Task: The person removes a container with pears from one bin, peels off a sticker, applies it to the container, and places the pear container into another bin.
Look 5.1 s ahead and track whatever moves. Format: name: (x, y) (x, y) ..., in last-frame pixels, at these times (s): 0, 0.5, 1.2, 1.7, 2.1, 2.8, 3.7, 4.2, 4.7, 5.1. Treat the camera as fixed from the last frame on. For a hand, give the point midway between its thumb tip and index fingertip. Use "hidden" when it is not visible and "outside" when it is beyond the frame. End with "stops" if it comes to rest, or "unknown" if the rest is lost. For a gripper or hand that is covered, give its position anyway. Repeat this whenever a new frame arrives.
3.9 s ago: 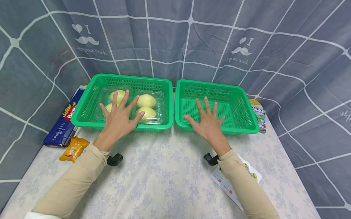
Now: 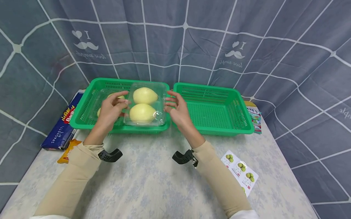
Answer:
clear plastic container of two pears: (145, 104) (152, 119) (162, 154) (165, 160) (167, 157) stops
left hand: (125, 96) (131, 107) (144, 141) (149, 151) (151, 152) stops
right hand: (164, 99) (172, 111) (184, 144) (185, 153) (185, 151) (183, 151) (226, 155) (227, 157) stops

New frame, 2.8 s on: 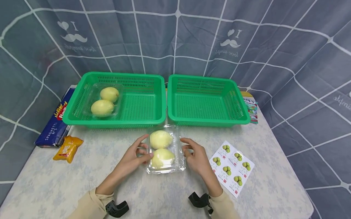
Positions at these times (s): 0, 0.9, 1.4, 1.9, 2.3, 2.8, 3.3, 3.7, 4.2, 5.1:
pear label sticker: (224, 151) (224, 151) (224, 151) (224, 151) (224, 150) (224, 149) (223, 152) (207, 153) (168, 154) (163, 141)
left hand: (149, 144) (148, 144) (148, 144) (148, 144) (148, 144) (148, 144) (148, 144) (147, 143) (161, 143) (154, 140)
right hand: (180, 144) (222, 147) (224, 148) (224, 150) (224, 151) (223, 152) (223, 155) (208, 148) (169, 145) (171, 139)

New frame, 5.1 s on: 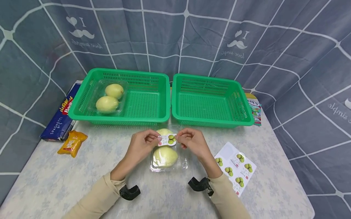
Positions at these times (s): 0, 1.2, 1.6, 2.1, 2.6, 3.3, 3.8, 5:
clear plastic container of two pears: (168, 149) (168, 149) (168, 149) (168, 149) (168, 149) (167, 148) (180, 148) (195, 147)
pear label sticker: (167, 140) (169, 141) (168, 143) (168, 143) (168, 143) (168, 143) (182, 143) (196, 142)
left hand: (158, 139) (165, 140) (160, 149) (161, 150) (161, 150) (142, 148) (90, 86) (99, 93)
right hand: (175, 138) (168, 140) (173, 148) (172, 151) (169, 150) (182, 144) (193, 146) (208, 147)

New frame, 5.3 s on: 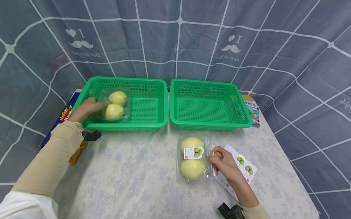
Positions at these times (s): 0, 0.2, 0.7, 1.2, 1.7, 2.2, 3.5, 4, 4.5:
clear plastic container of two pears: (195, 158) (204, 161) (216, 104) (192, 105) (188, 105) stops
clear plastic container of two pears: (115, 105) (115, 105) (115, 105) (115, 106) (116, 105) (118, 104) (114, 90) (136, 116) (153, 161)
pear label sticker: (194, 153) (200, 157) (216, 98) (192, 98) (189, 99) stops
left hand: (98, 100) (97, 99) (96, 100) (96, 101) (101, 102) (105, 97) (111, 81) (122, 109) (143, 145)
right hand: (208, 157) (217, 157) (229, 106) (201, 101) (197, 105) (201, 103) (244, 163) (240, 162) (239, 163)

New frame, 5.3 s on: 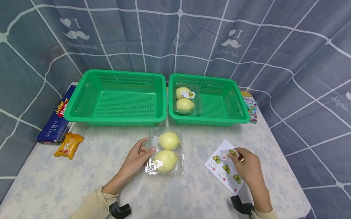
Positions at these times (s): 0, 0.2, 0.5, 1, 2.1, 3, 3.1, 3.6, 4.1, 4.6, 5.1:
clear plastic container of two pears: (166, 151) (171, 151) (170, 150) (170, 150) (170, 150) (170, 150) (170, 150) (170, 150) (170, 150) (168, 148) (173, 154)
pear label sticker: (230, 154) (203, 157) (175, 155) (169, 150) (171, 145) (170, 143) (170, 143) (170, 143) (170, 143) (169, 142) (175, 148)
left hand: (150, 143) (152, 142) (162, 145) (161, 148) (161, 143) (162, 149) (164, 152) (160, 150) (144, 142) (147, 147) (152, 151)
right hand: (227, 155) (203, 154) (177, 153) (171, 149) (178, 145) (176, 150) (171, 152) (171, 152) (182, 146) (183, 151) (189, 155)

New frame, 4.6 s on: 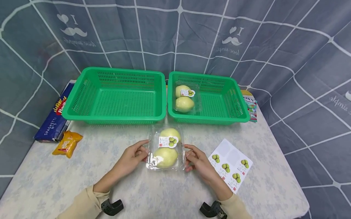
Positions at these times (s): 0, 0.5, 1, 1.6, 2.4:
clear plastic container of two pears: (167, 148) (172, 153) (192, 137) (215, 100) hidden
pear label sticker: (168, 142) (174, 147) (194, 131) (219, 93) hidden
left hand: (146, 146) (151, 150) (169, 137) (199, 98) unknown
right hand: (182, 150) (188, 154) (212, 139) (231, 103) unknown

